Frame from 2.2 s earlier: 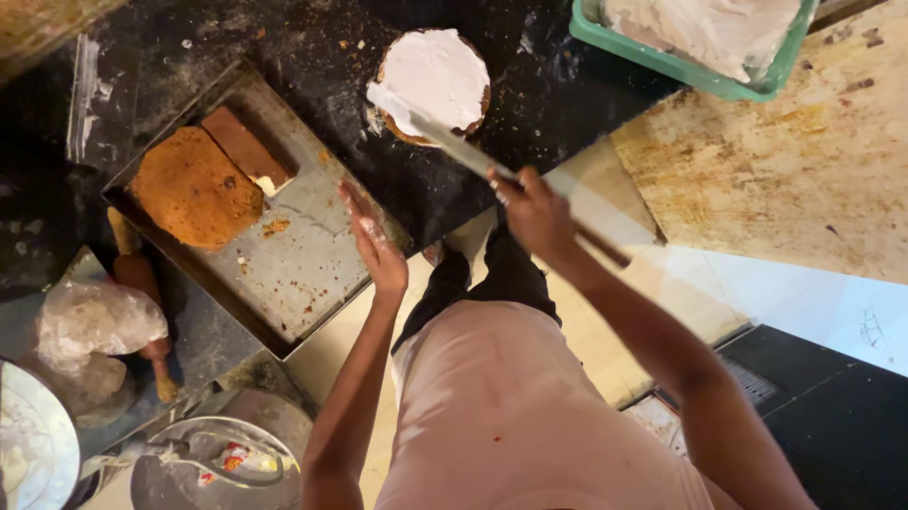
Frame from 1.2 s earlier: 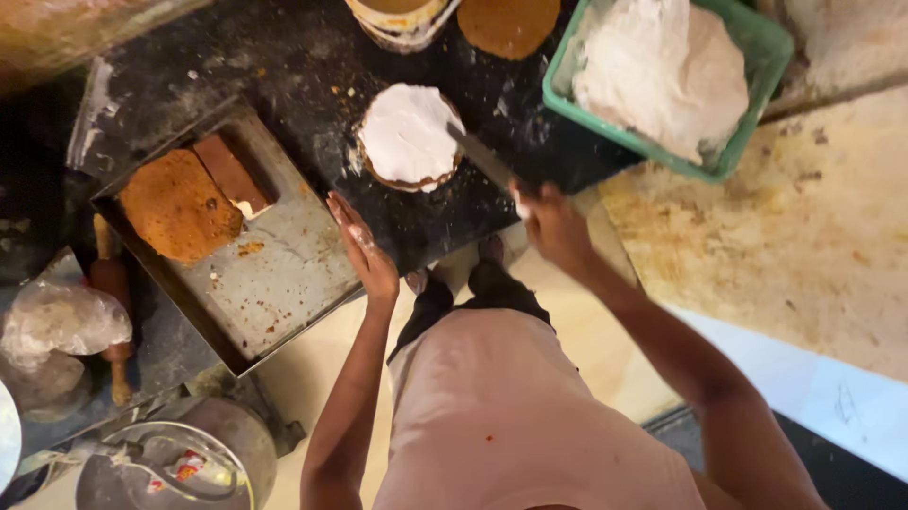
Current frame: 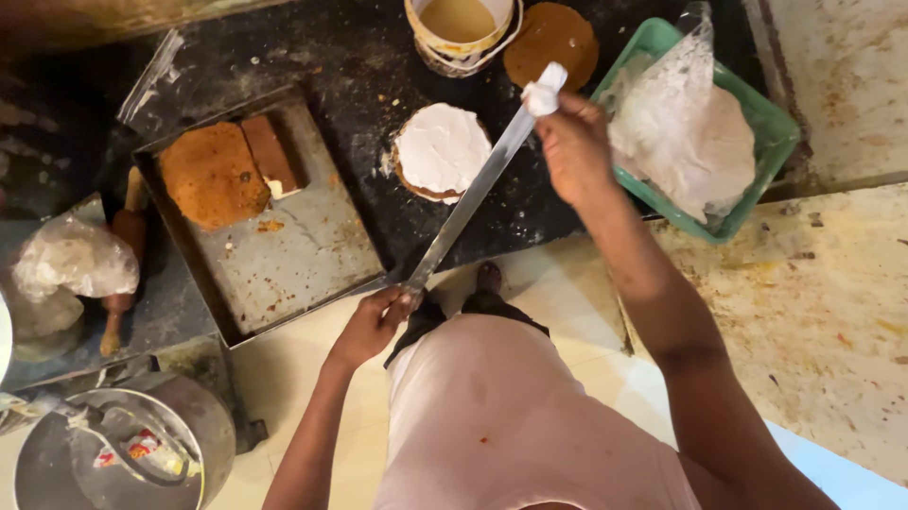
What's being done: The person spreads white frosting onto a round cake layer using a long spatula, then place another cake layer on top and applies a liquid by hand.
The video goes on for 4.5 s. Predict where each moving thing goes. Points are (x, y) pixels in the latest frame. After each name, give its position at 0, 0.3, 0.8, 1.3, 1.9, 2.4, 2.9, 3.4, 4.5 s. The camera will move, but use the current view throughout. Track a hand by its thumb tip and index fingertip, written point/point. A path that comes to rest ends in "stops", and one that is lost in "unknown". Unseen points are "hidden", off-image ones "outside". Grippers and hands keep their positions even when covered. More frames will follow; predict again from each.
long metal spatula with wooden handle: (471, 201) (380, 223) (240, 203) (230, 190) (207, 216) stops
round brown unfrosted cake layer: (550, 45) (550, 45) (550, 45) (550, 45) (620, 2) outside (386, 42) (382, 26) (492, 31)
small white bucket with handle: (460, 27) (460, 27) (460, 27) (460, 27) (460, 27) (460, 27) (460, 27) (509, 59) (539, 96)
left hand: (407, 301)/(412, 306) (339, 321)/(349, 326) (252, 286)/(257, 295) (247, 252)/(232, 244) (503, 140)/(506, 130) (479, 82)/(520, 81) (323, 56)/(364, 23) (321, 43)/(367, 16) (404, 35)/(471, 25)
right hand: (537, 110)/(532, 95) (584, 56)/(588, 40) (498, 153)/(507, 135) (570, 113)/(578, 102) (562, 56)/(585, 58) (597, 22)/outside (498, 78)/(464, 34) (542, 145)/(529, 121) (467, 36)/(457, 29)

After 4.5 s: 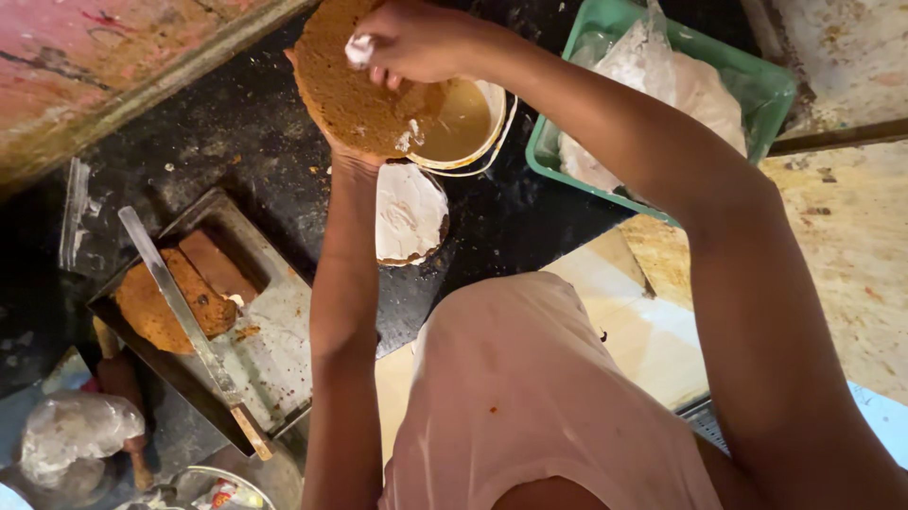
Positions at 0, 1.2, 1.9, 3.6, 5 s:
round brown unfrosted cake layer: (362, 82) (356, 47) (330, 61) (361, 131) (336, 97)
left hand: (303, 84)/(367, 48) (290, 62)/(340, 22) (249, 86)/(288, 31) (297, 121)/(361, 103) (269, 94)/(321, 58)
right hand: (363, 66)/(352, 60) (405, 33)/(403, 18) (437, 60)/(417, 48) (412, 161)/(419, 162) (438, 156)/(456, 164)

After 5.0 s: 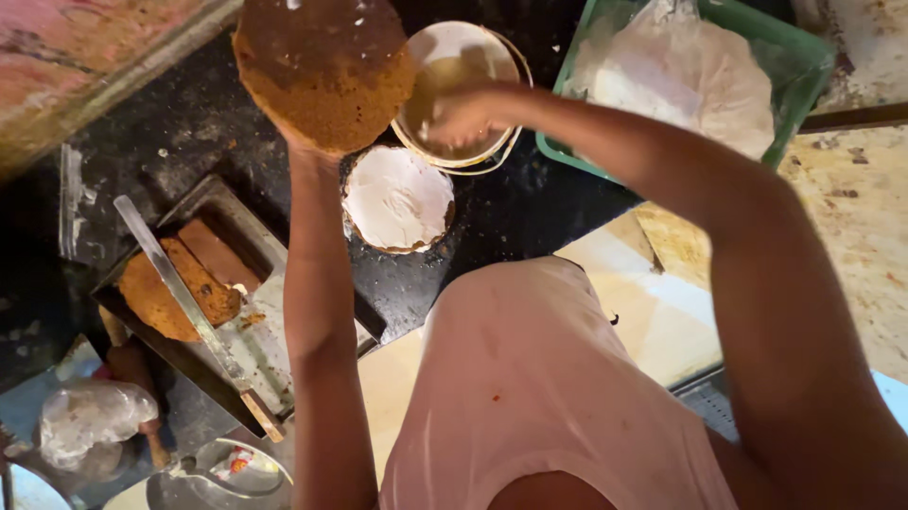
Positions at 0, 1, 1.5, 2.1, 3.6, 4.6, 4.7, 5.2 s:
round brown unfrosted cake layer: (324, 68) (328, 39) (358, 53) (379, 92) (331, 53) (347, 72) (353, 79) (441, 40)
left hand: (262, 73)/(313, 34) (271, 58)/(326, 14) (304, 58)/(359, 17) (290, 73)/(347, 44) (248, 73)/(291, 22) (264, 85)/(312, 39) (271, 86)/(313, 37) (304, 20)/outside
right hand: (437, 132)/(455, 140) (440, 131)/(461, 140) (433, 63)/(438, 41) (434, 32)/(431, 9) (419, 126)/(442, 137) (388, 69)/(400, 77) (377, 56)/(369, 52) (490, 15)/(442, 10)

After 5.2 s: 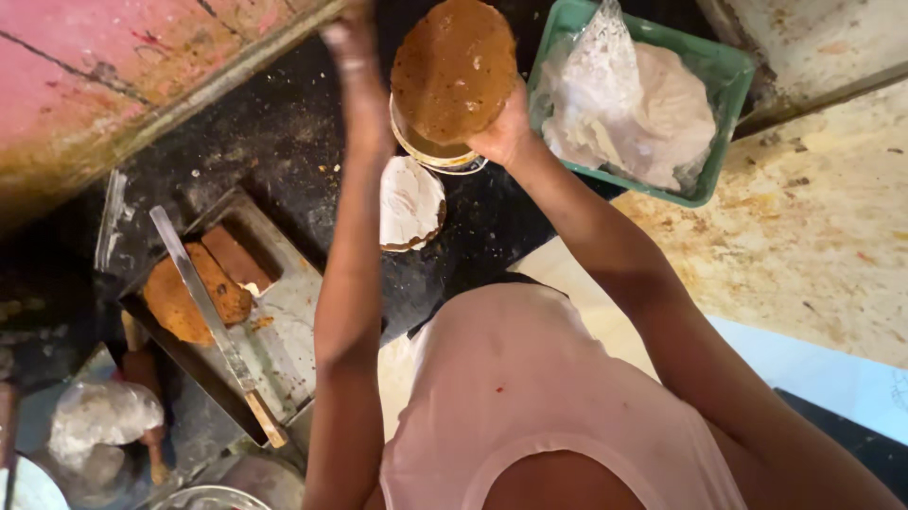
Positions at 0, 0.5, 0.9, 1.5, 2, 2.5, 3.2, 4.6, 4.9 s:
round brown unfrosted cake layer: (454, 71) (390, 100) hidden hidden hidden hidden (389, 84) (333, 103) (332, 114)
left hand: (336, 50)/outside (337, 109)/(379, 79) unknown
right hand: (498, 50)/(455, 46) (458, 48)/(438, 43) (442, 125)/(447, 86) (450, 133)/(457, 133) (473, 148)/(480, 151) (455, 129)/(470, 145) (398, 110)/(402, 126) (442, 148)/(436, 145) (445, 165)/(457, 174)

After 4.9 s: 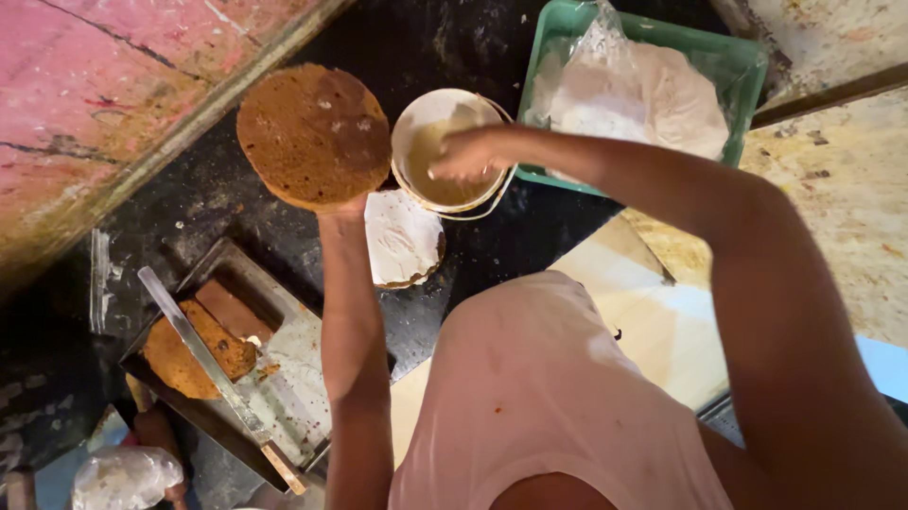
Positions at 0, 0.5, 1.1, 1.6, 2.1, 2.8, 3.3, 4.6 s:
round brown unfrosted cake layer: (314, 137) (339, 106) (369, 127) (301, 123) (365, 103) (366, 137) (343, 114) (337, 105)
left hand: (286, 147)/(313, 111) (322, 131)/(351, 96) (299, 141)/(344, 102) (243, 158)/(280, 106) (317, 133)/(361, 116) (289, 137)/(332, 95) (284, 142)/(320, 98) (275, 143)/(318, 90)
right hand: (436, 172)/(449, 179) (415, 106)/(415, 96) (402, 82)/(398, 62) (436, 185)/(446, 186) (378, 136)/(382, 143) (427, 90)/(425, 81) (446, 166)/(470, 171) (437, 158)/(427, 155)

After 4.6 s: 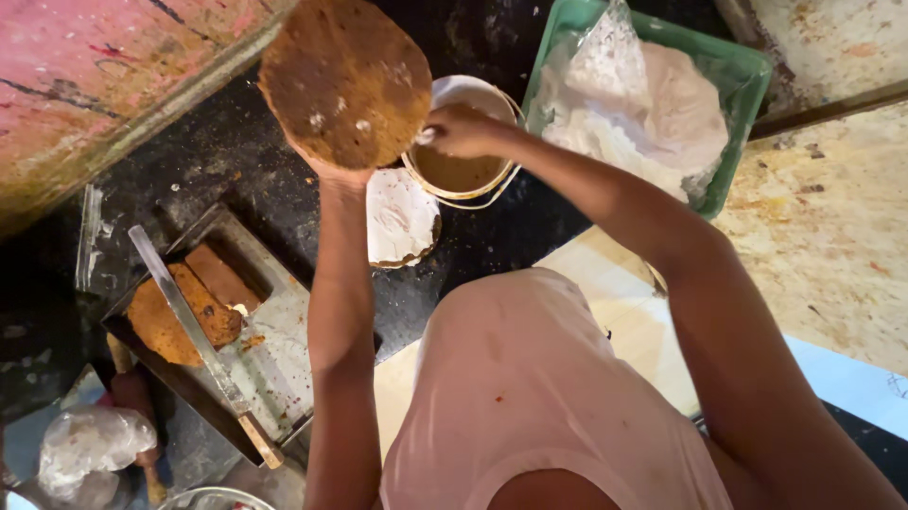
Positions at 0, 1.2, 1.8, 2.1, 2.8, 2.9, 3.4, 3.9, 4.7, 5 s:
round brown unfrosted cake layer: (346, 82) (355, 93) (384, 131) (396, 132) (377, 136) (398, 136) (324, 85) (376, 84) (376, 99) (411, 106)
left hand: (281, 116)/(328, 65) (280, 112)/(328, 69) (316, 134)/(382, 108) (321, 133)/(368, 100) (318, 142)/(358, 116) (332, 139)/(376, 119) (240, 133)/(285, 51) (313, 125)/(374, 106) (296, 131)/(342, 68) (348, 130)/(387, 105)
right hand: (442, 147)/(433, 144) (437, 185)/(450, 182) (411, 106)/(413, 112) (432, 84)/(426, 80) (401, 138)/(416, 158) (383, 128)/(386, 141) (450, 170)/(455, 171) (373, 118)/(387, 134) (442, 190)/(438, 192) (378, 98)/(404, 126)

